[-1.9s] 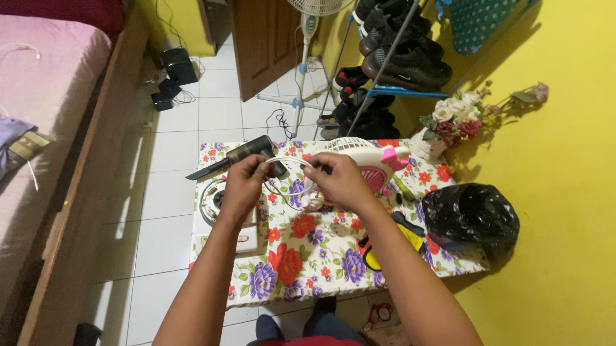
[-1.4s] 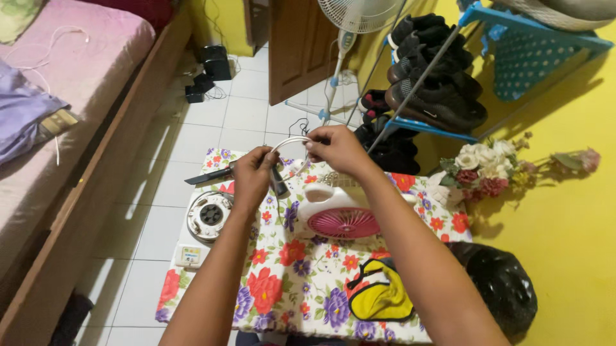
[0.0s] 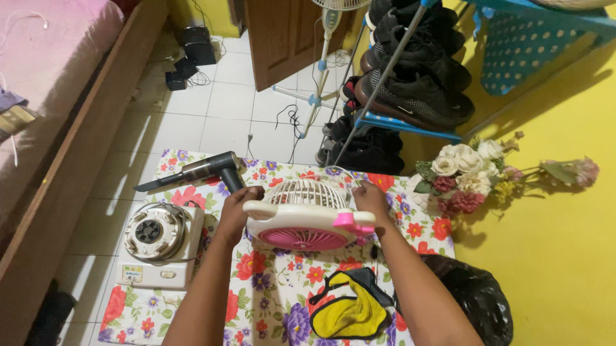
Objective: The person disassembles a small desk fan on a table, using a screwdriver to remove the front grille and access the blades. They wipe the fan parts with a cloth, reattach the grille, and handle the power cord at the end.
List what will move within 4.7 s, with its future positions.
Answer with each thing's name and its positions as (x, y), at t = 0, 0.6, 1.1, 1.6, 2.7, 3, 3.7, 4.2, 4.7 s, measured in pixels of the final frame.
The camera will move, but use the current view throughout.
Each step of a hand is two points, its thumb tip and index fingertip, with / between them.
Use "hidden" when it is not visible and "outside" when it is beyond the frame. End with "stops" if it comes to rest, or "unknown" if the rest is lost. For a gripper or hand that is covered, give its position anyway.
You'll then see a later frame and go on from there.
white and pink desk fan: (306, 217) (299, 221) (281, 242) (300, 220) (308, 219) (307, 221) (285, 217) (284, 210) (289, 216)
yellow and gray cloth: (350, 306) (341, 307) (341, 274) (276, 236) (248, 229) (273, 231) (307, 234) (275, 241) (316, 240)
left hand: (256, 187)/(263, 189) (253, 205)/(262, 188) (282, 198)/(279, 176) (280, 200)/(284, 186) (273, 205)/(281, 196) (277, 203)/(285, 187) (279, 205)/(288, 193) (272, 202)/(280, 191) (271, 205)/(280, 195)
right hand: (350, 185)/(359, 177) (351, 304)/(363, 259) (368, 251)/(378, 243) (299, 216)/(298, 187) (272, 224)/(272, 190) (297, 231)/(300, 196) (298, 221)/(312, 201) (305, 220)/(331, 202) (320, 220)/(354, 213)

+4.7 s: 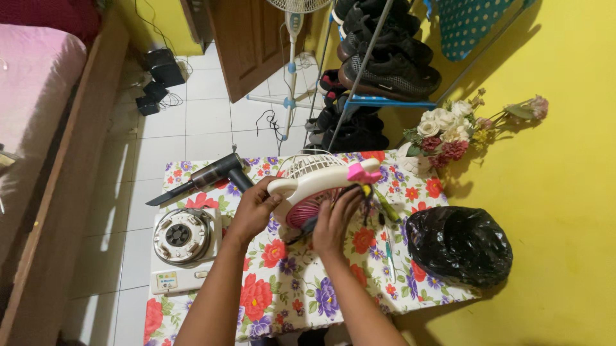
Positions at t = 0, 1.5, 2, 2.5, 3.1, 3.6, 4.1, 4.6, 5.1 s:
yellow and gray cloth: (339, 208) (349, 203) (369, 171) (356, 205) (352, 170) (351, 192) (343, 199) (355, 206) (303, 232)
right hand: (328, 201)/(357, 190) (375, 187)/(370, 181) (363, 166)/(361, 164) (378, 155)/(374, 171) (345, 169)/(347, 169) (315, 209)/(334, 179) (307, 209)/(324, 184) (325, 206)/(361, 186) (326, 211)/(308, 202)

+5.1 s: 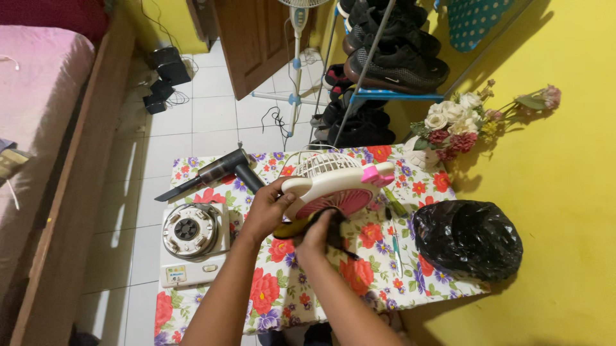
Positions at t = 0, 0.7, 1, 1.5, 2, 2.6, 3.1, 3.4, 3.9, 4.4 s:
white and pink desk fan: (332, 186) (332, 182) (331, 178) (332, 184) (328, 181) (332, 188) (333, 181) (327, 185) (320, 189) (319, 187)
yellow and gray cloth: (310, 227) (333, 213) (351, 202) (363, 209) (342, 206) (334, 235) (305, 226) (366, 194) (362, 185) (364, 186)
right hand: (332, 206)/(314, 198) (316, 215)/(346, 198) (318, 202)/(354, 185) (340, 201)/(375, 187) (307, 231)/(316, 203) (328, 238)/(340, 214) (333, 204)/(330, 202) (378, 181)/(388, 176) (338, 198)/(349, 181) (334, 196)/(342, 174)

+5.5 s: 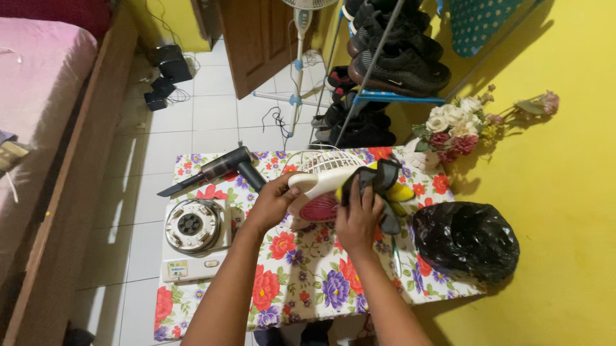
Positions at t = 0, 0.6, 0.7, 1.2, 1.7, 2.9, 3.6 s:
white and pink desk fan: (325, 185) (327, 182) (332, 175) (339, 180) (328, 185) (333, 192) (333, 192)
yellow and gray cloth: (375, 189) (363, 198) (333, 191) (325, 203) (374, 191) (373, 259) (373, 259)
left hand: (300, 189)/(306, 178) (298, 189)/(305, 178) (296, 188)/(304, 179) (299, 190)/(307, 179) (299, 188)/(306, 178) (220, 199)/(241, 234) (183, 195)/(213, 239)
right hand: (342, 206)/(356, 180) (311, 217)/(332, 192) (290, 234)/(294, 202) (295, 249)/(296, 236) (346, 215)/(356, 185) (386, 199)/(365, 215) (419, 164)/(390, 208)

